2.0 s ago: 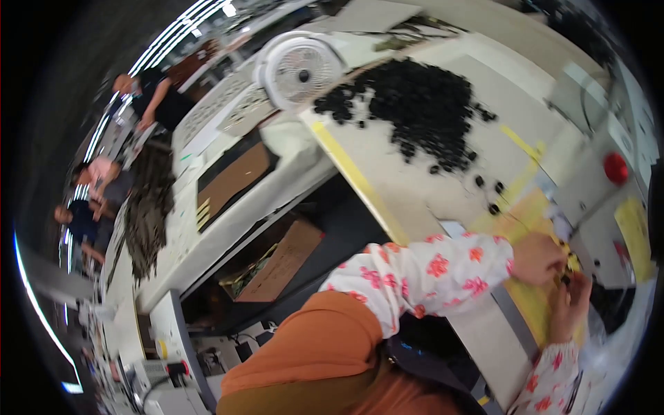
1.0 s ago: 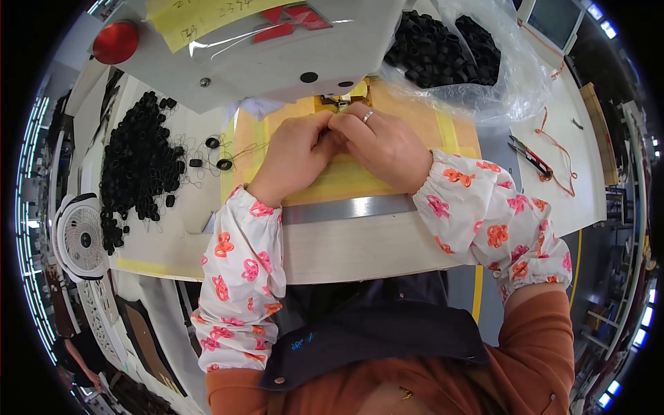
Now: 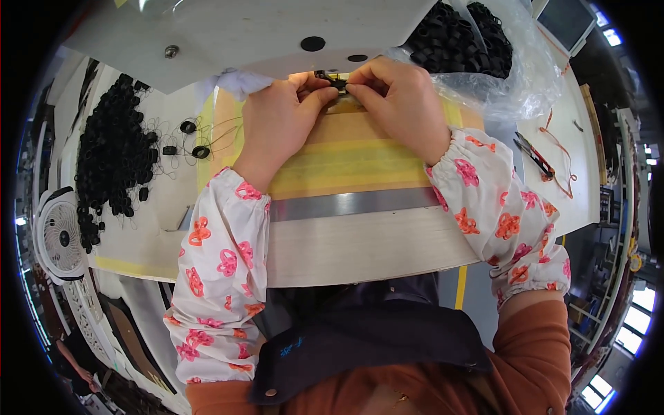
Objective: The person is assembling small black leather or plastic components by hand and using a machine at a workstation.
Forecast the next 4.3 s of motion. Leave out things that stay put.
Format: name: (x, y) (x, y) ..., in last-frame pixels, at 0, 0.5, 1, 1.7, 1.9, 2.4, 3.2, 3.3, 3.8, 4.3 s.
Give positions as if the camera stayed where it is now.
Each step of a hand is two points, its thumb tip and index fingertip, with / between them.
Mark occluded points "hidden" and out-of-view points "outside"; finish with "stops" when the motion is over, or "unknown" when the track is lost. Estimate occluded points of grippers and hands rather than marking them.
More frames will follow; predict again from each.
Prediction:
small black band loop: (338, 84) (339, 85) (339, 86) (357, 89) hidden hidden hidden hidden (337, 85) (338, 85)
small black band loop: (200, 151) (200, 151) (200, 151) (200, 151) (206, 165) (216, 143) stops
left hand: (328, 89)/(320, 88) (329, 91)/(310, 94) (330, 94)/(312, 97) (339, 96)/(332, 95) (368, 135)/(365, 136) (340, 97)/(342, 98) (340, 117)/(347, 100) (334, 118)/(334, 106) (329, 93)/(320, 95) (326, 90)/(318, 96)
right hand: (357, 87)/(360, 84) (358, 88)/(367, 84) (356, 88)/(371, 86) (377, 77)/(387, 78) (369, 88)/(374, 87) (368, 102)/(376, 96) (352, 110)/(365, 104) (348, 110)/(361, 105) (352, 91)/(357, 85) (353, 89)/(360, 83)

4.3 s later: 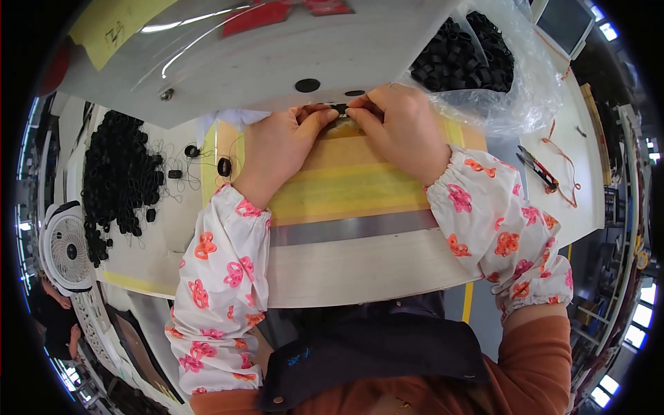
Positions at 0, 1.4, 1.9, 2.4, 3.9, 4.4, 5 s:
small black band loop: (340, 109) (334, 108) (256, 128) (204, 179) stops
left hand: (329, 112)/(321, 116) (323, 112)/(313, 114) (240, 122)/(233, 137) (341, 111)/(330, 99) (323, 140)/(326, 133) (339, 141)/(334, 133) (337, 149)/(331, 133)
right hand: (356, 111)/(362, 104) (347, 109)/(357, 103) (436, 45)/(446, 39) (461, 51)/(458, 32) (358, 136)/(353, 118) (356, 137)/(351, 120) (355, 129)/(341, 119)

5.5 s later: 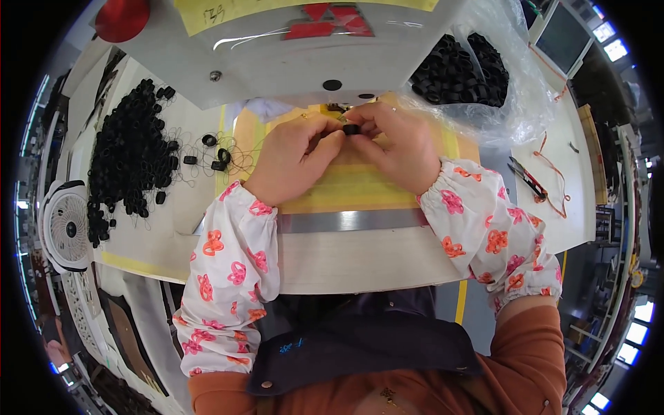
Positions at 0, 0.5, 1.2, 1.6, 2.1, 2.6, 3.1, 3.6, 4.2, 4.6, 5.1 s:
small black band loop: (351, 129) (352, 127) (353, 124) (346, 136) (347, 130) (349, 125) (348, 114) stops
left hand: (344, 142)/(337, 136) (345, 135)/(336, 132) (338, 139)/(341, 130) (351, 143)/(339, 134) (346, 131)/(335, 132) (342, 127)/(338, 121) (344, 120)/(334, 119) (340, 117)/(330, 116) (338, 118)/(322, 119) (336, 118)/(323, 117) (318, 121)/(313, 112)
right hand: (358, 135)/(354, 117) (355, 142)/(352, 132) (353, 140)/(363, 124) (352, 143)/(353, 129) (354, 143)/(355, 124) (358, 132)/(363, 119) (366, 118)/(369, 114) (362, 115)/(366, 110) (366, 115)/(373, 112) (361, 115)/(367, 109) (357, 116)/(365, 111)

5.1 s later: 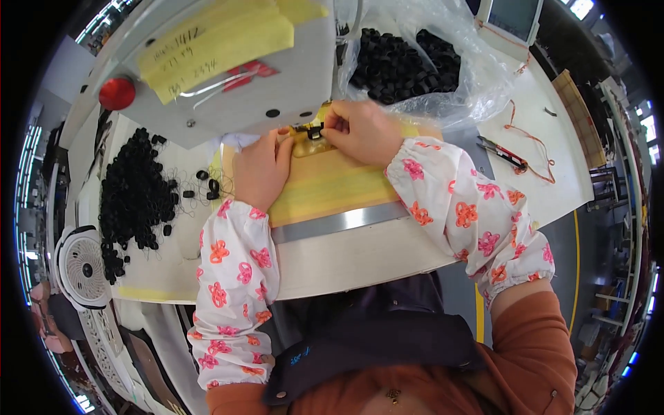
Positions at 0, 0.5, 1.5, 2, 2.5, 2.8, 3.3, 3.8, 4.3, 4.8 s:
small black band loop: (314, 133) (314, 136) (313, 144) (314, 131) (318, 132) (318, 131) (314, 131) (317, 129) (254, 160) (209, 177)
left hand: (293, 142)/(287, 135) (316, 181)/(320, 171) (312, 153)/(309, 141) (309, 137)/(305, 139) (312, 137)/(309, 136) (312, 136)/(308, 139) (309, 136)/(301, 141) (312, 135)/(302, 142) (245, 157)/(242, 164) (264, 149)/(260, 134)
right hand: (324, 131)/(331, 125) (320, 154)/(329, 151) (325, 147)/(329, 137) (330, 130)/(334, 128) (336, 130)/(338, 127) (337, 129)/(342, 125) (330, 129)/(337, 126) (328, 130)/(336, 127) (377, 92)/(376, 87) (368, 96)/(360, 88)

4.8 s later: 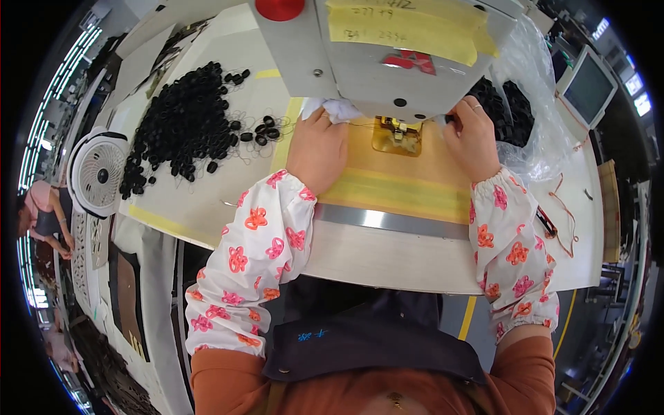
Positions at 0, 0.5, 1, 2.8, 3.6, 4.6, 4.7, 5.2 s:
small black band loop: (453, 120) (407, 148) (409, 150) hidden hidden (398, 138) stops
left hand: (343, 131)/(344, 116) (388, 143)/(370, 137) (382, 133)/(374, 130) (413, 160)/(398, 155) (410, 158)/(399, 157) (391, 144)/(383, 139) stops
right hand: (452, 124)/(448, 113) (409, 153)/(406, 142) (410, 157)/(406, 143) (415, 158)/(413, 144) (415, 162)/(408, 144) (406, 147)/(414, 141) (409, 144)/(415, 139) (412, 139)/(416, 138)

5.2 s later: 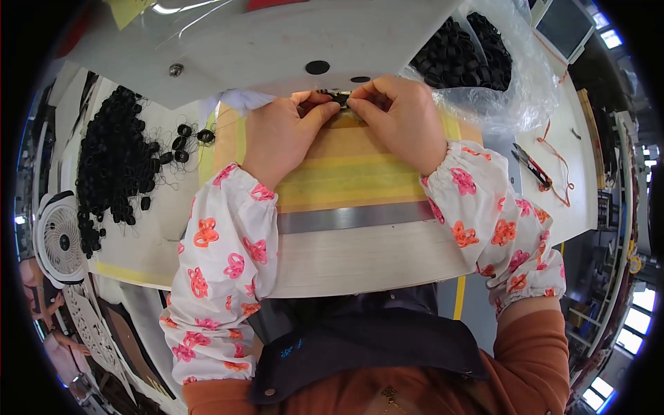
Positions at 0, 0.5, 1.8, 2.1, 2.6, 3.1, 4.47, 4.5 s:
small black band loop: (341, 99) (343, 98) (357, 93) (358, 97) (360, 104) (362, 111) (342, 105) (344, 104)
left hand: (332, 107)/(321, 104) (332, 106)/(315, 106) (355, 136)/(348, 134) (365, 139)/(361, 141) (356, 112)/(359, 117) (356, 129)/(357, 113) (332, 106)/(321, 112) (334, 105)/(322, 113)
right hand: (359, 102)/(364, 100) (355, 100)/(364, 94) (376, 91)/(382, 93) (374, 100)/(379, 99) (364, 160)/(366, 154) (372, 107)/(373, 100) (362, 103)/(368, 101) (363, 103)/(370, 101)

